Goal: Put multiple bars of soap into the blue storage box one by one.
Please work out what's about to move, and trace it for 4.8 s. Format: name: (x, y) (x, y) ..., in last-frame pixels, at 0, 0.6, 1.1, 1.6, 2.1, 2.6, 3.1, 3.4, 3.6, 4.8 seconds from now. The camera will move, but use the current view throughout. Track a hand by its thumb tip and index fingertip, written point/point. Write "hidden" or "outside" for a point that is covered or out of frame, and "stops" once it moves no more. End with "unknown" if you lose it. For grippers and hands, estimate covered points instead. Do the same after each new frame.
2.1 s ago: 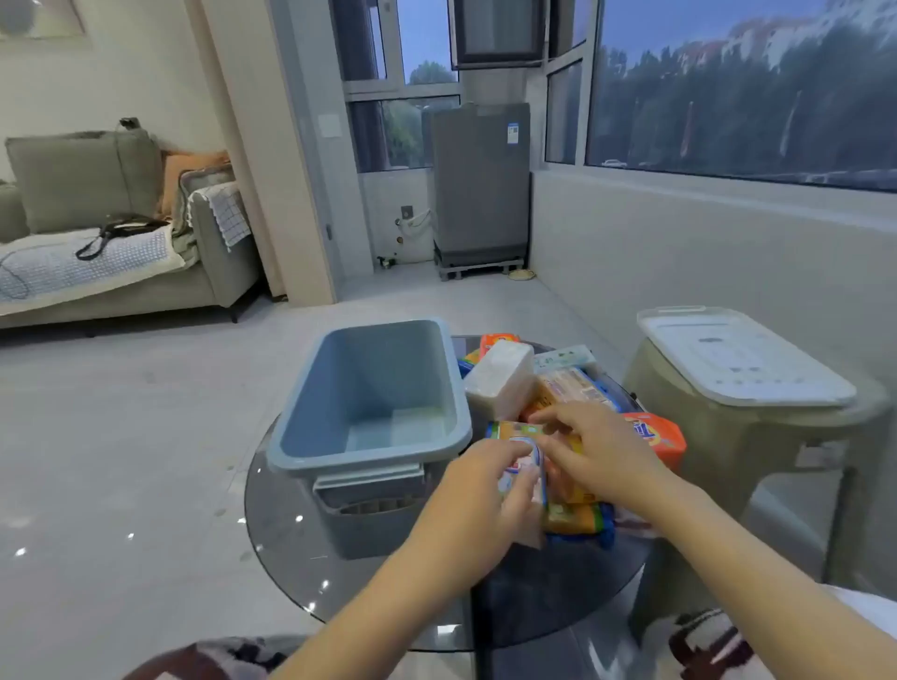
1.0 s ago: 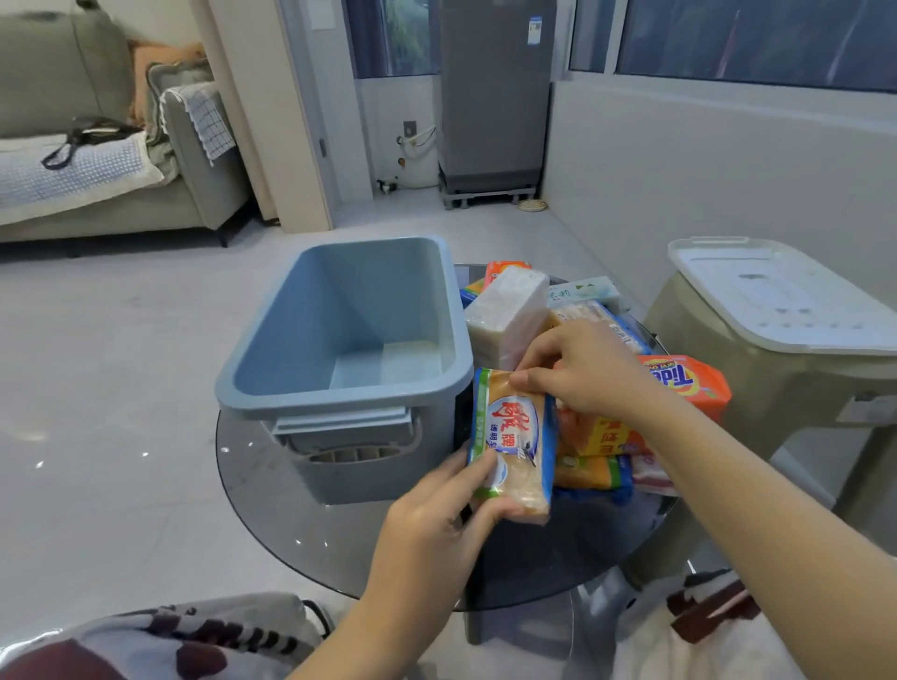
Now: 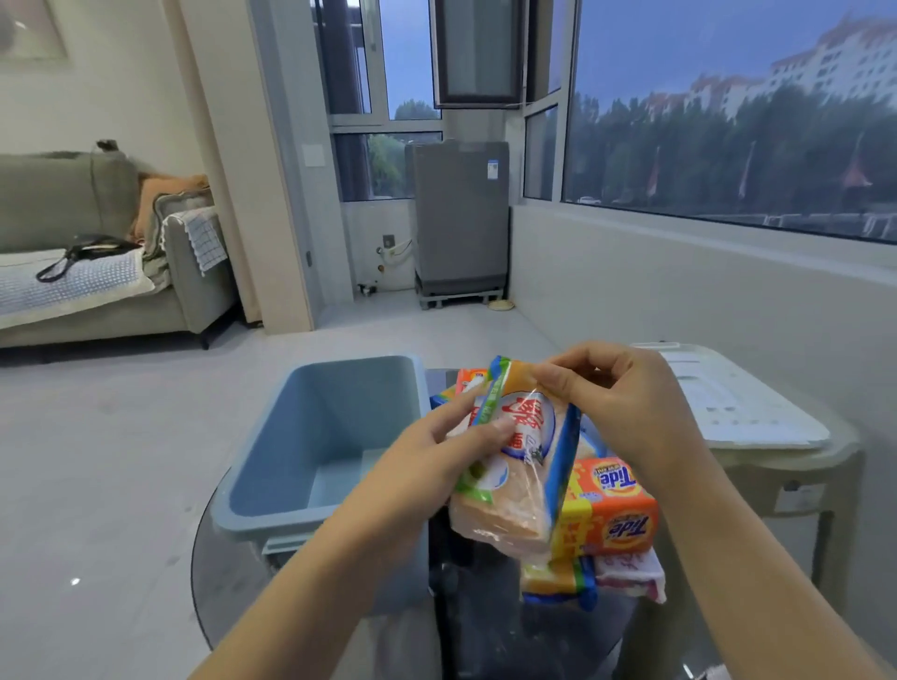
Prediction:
yellow soap pack with blue-green wrapper: (516, 456) (367, 383) (392, 440) (392, 447) (392, 459) stops
white soap block in clear wrap: (467, 428) (467, 428) (467, 428) (467, 428) (466, 410) (478, 418) (492, 344) (426, 312) (354, 331) (331, 467)
left hand: (517, 429)/(520, 391) (363, 373)/(380, 387) (388, 435)/(392, 443) (393, 427)/(393, 447) (446, 344)/(460, 343) (482, 391)/(463, 395) (488, 340)/(487, 322) (423, 306)/(430, 286) (355, 318)/(361, 298) (328, 423)/(331, 426)
right hand: (531, 363)/(536, 374) (391, 376)/(398, 350) (413, 399)/(418, 370) (412, 397)/(425, 371) (479, 391)/(492, 378) (494, 389)/(494, 391) (503, 353)/(506, 319) (443, 322)/(444, 287) (376, 334)/(383, 300) (352, 413)/(344, 423)

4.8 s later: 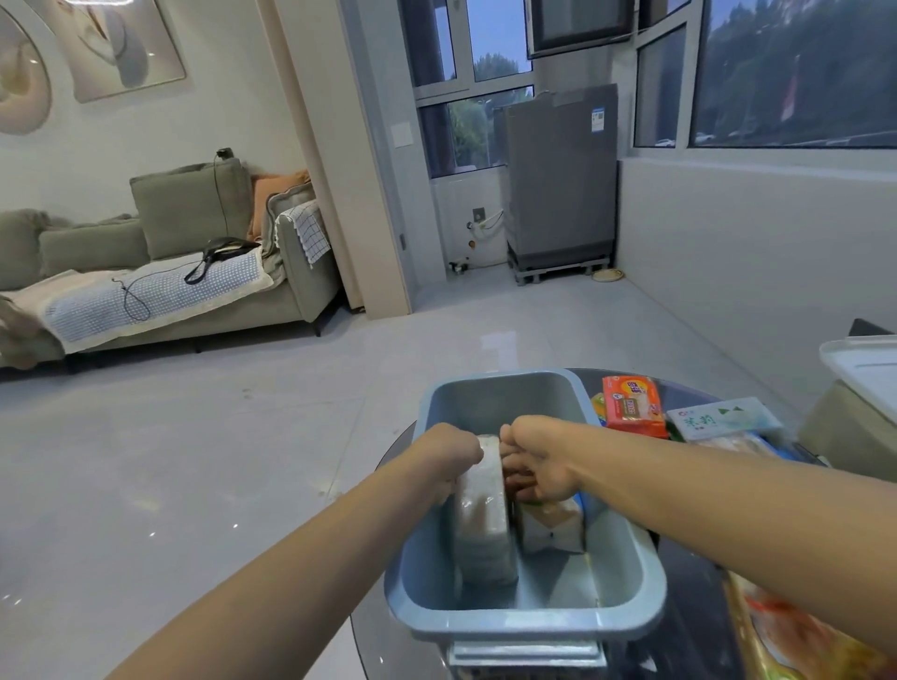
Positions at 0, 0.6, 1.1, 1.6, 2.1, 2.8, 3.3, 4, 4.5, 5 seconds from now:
white soap block in clear wrap: (484, 512) (485, 505) (519, 509) stops
orange wrapped soap bar: (634, 405) (634, 405) (634, 405) (636, 405) (630, 409) (631, 463) (630, 472) (636, 462) (736, 434) (860, 461)
left hand: (472, 454)/(473, 457) (482, 392)/(473, 417) (566, 338)/(573, 361) (599, 352)/(607, 364) (590, 362)/(609, 368) (587, 362)/(602, 363) (589, 364)/(600, 367) (593, 385)/(602, 393) (644, 381)/(628, 408) (834, 540)/(781, 544)
right hand: (499, 445)/(494, 461) (500, 408)/(502, 444) (612, 346)/(609, 375) (640, 388)/(662, 411) (611, 402)/(639, 398) (611, 442)/(634, 451) (597, 470)/(627, 451) (611, 451)/(630, 446) (705, 409)/(711, 419) (836, 418)/(829, 437)

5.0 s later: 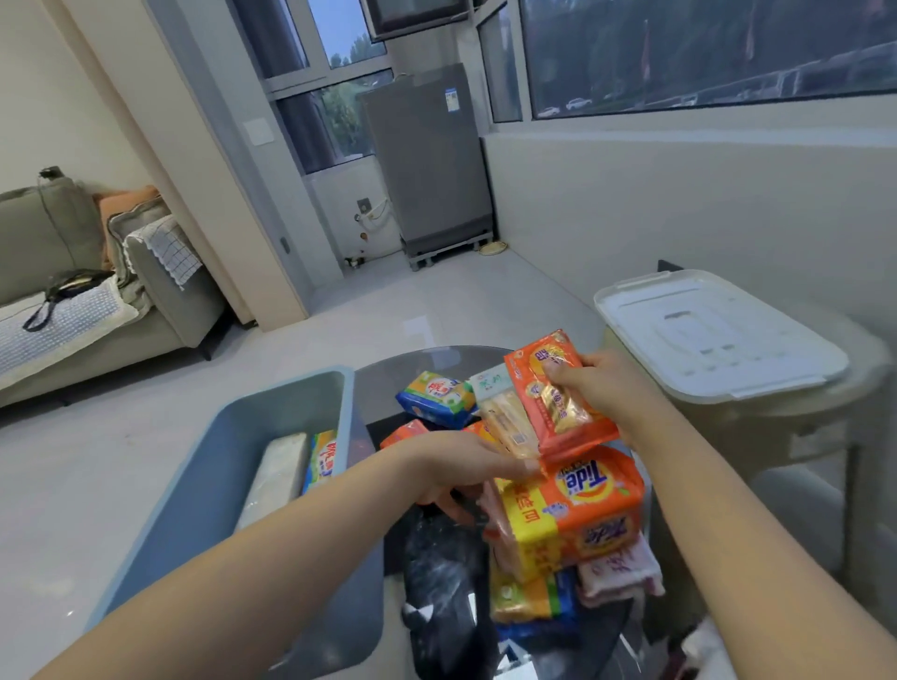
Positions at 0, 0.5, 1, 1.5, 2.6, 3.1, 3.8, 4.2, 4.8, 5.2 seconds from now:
orange wrapped soap bar: (559, 395) (574, 411) (541, 414) (539, 413) (350, 437) (192, 530) (208, 583) (233, 584) (227, 598) (237, 599)
orange soap bar with barcode: (404, 436) (404, 436) (411, 446) (431, 452) (211, 437) (113, 487) (129, 481) (136, 481) (130, 483) (140, 481)
left hand: (537, 465)/(522, 476) (522, 462)/(515, 470) (444, 428)/(403, 439) (455, 444)/(416, 455) (264, 402)/(231, 377) (158, 452)/(148, 434) (160, 445)/(131, 424) (158, 445)/(133, 429) (157, 447)/(128, 432) (160, 451)/(140, 432)
right hand: (536, 364)/(540, 380) (552, 381)/(555, 394) (523, 378)/(527, 391) (522, 378)/(527, 393) (361, 399)/(376, 374) (237, 488)/(246, 465) (257, 554)/(267, 562) (268, 554)/(293, 551) (275, 591)/(299, 597) (262, 629)/(297, 613)

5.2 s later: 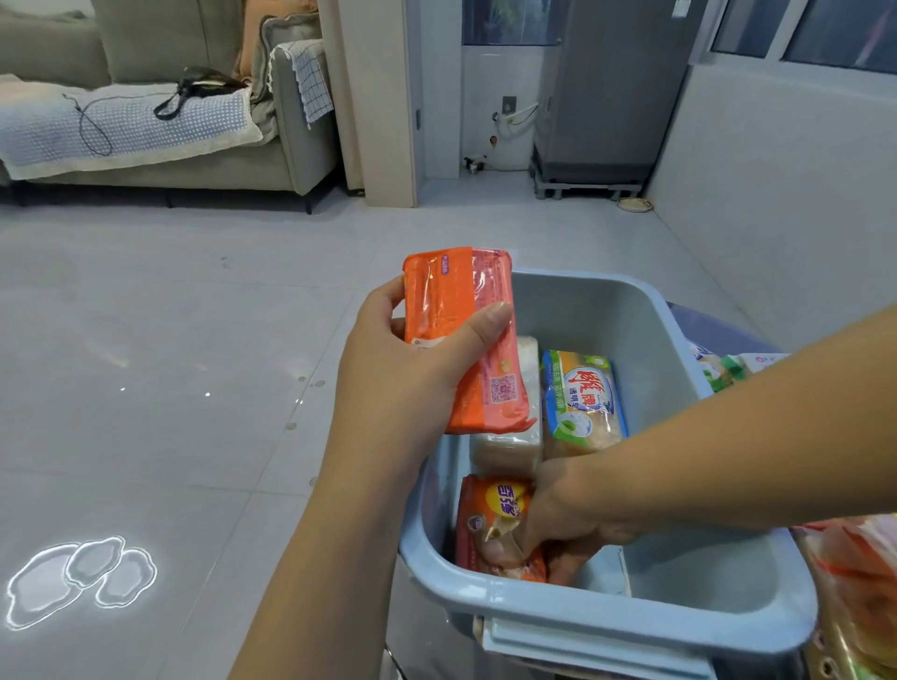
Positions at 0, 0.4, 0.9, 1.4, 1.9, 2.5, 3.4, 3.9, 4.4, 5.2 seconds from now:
orange wrapped soap bar: (500, 529) (498, 530) (513, 542) (513, 542) hidden hidden hidden hidden hidden hidden
orange soap bar with barcode: (467, 341) (467, 340) (476, 348) (548, 444) (508, 508) (502, 517) (508, 505) stops
orange Tide soap multipack: (855, 575) (855, 575) (855, 575) (855, 575) (855, 575) (855, 575) (855, 575) (855, 575) outside outside
left hand: (506, 309)/(433, 269) (511, 309)/(432, 262) (460, 291)/(438, 259) (465, 316)/(484, 312) (454, 324)/(478, 306) (457, 328)/(483, 310) (487, 339)/(516, 323) (873, 451)/outside outside outside
right hand: (489, 563)/(499, 549) (493, 574)/(546, 556) (532, 295)/(508, 343) (536, 376)/(538, 409) (511, 498)/(502, 502) (502, 546)/(495, 527) (528, 467)/(527, 463) outside outside outside

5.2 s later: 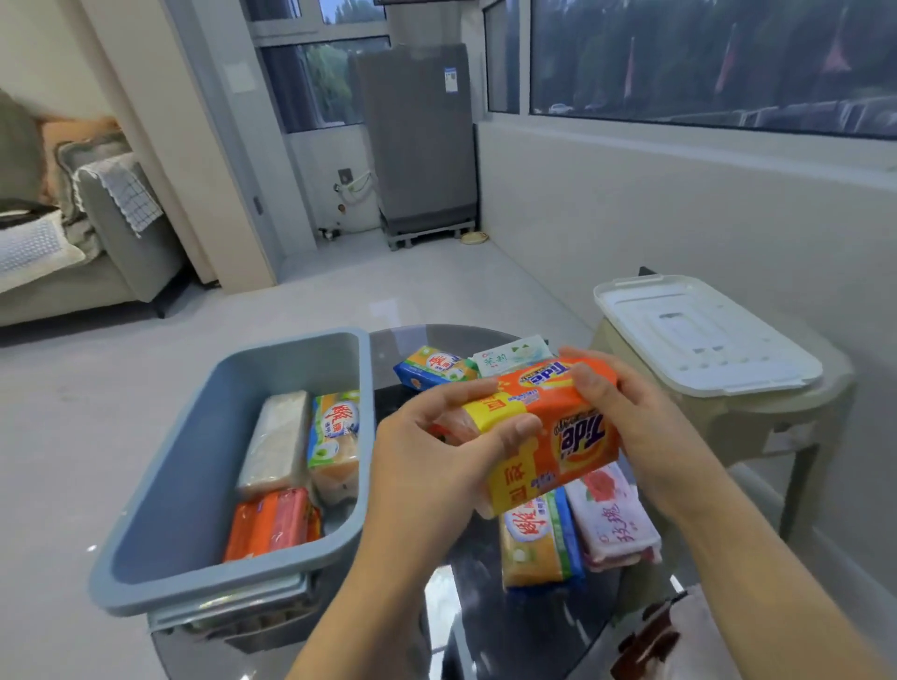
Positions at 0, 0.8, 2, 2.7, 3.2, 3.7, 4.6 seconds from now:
orange Tide soap multipack: (540, 432) (300, 431) (344, 506) (327, 501) stops
yellow soap bar with barcode and blue edge: (525, 417) (525, 417) (525, 417) (525, 417) (525, 417) (530, 405) (541, 502)
left hand: (540, 432)/(508, 384) (271, 378)/(311, 421) (342, 523)/(325, 515) (317, 384)/(327, 391) (496, 362)/(516, 355) (518, 412)/(512, 411) (517, 487)/(516, 471)
right hand: (588, 377)/(555, 354) (288, 342)/(297, 367) (342, 420)/(351, 362) (363, 418)/(355, 373) (540, 377)/(528, 372) (559, 401)/(551, 412) (546, 485)/(574, 493)

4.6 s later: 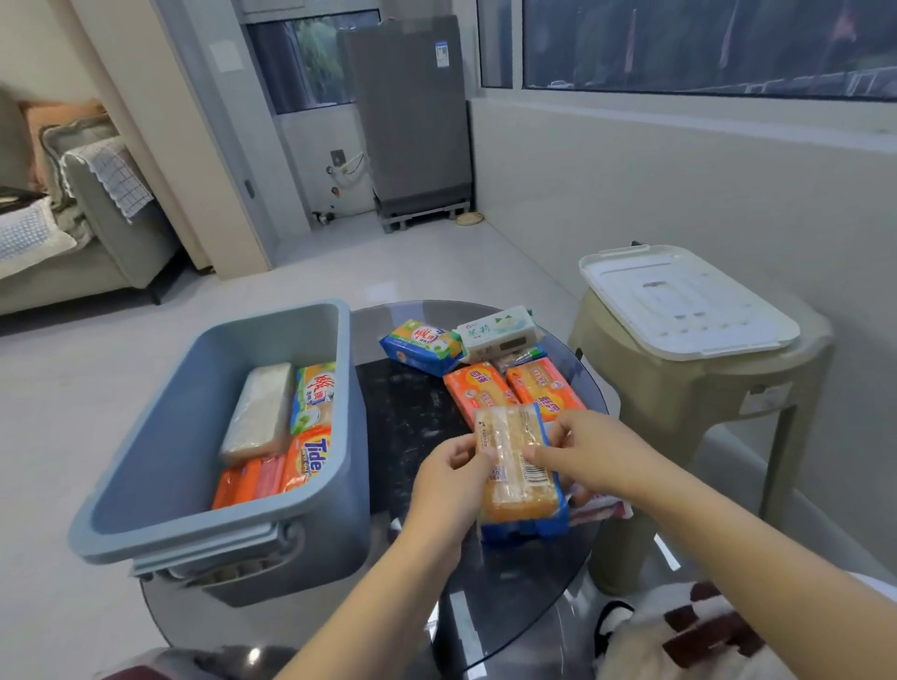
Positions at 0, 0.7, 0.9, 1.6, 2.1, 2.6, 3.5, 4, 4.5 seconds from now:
yellow soap bar with barcode and blue edge: (517, 463) (487, 409) (450, 364) (241, 393) (276, 435) (294, 430) stops
yellow soap bar with blue-green wrapper: (524, 527) (505, 481) (477, 442) (273, 466) hidden hidden hidden hidden hidden
left hand: (492, 448)/(492, 434) (466, 399)/(471, 375) (431, 351)/(436, 327) (236, 394)/(245, 365) (275, 435)/(273, 409) (296, 420)/(305, 407) (466, 360)/(466, 334) (475, 384)/(458, 371) (457, 400)/(440, 382)
right hand: (521, 446)/(547, 452) (497, 386)/(505, 379) (464, 337)/(479, 331) (263, 378)/(279, 352) (288, 415)/(301, 387) (303, 411)/(296, 367) (512, 357)/(493, 351) (504, 388)/(499, 398) (480, 401)/(487, 389)

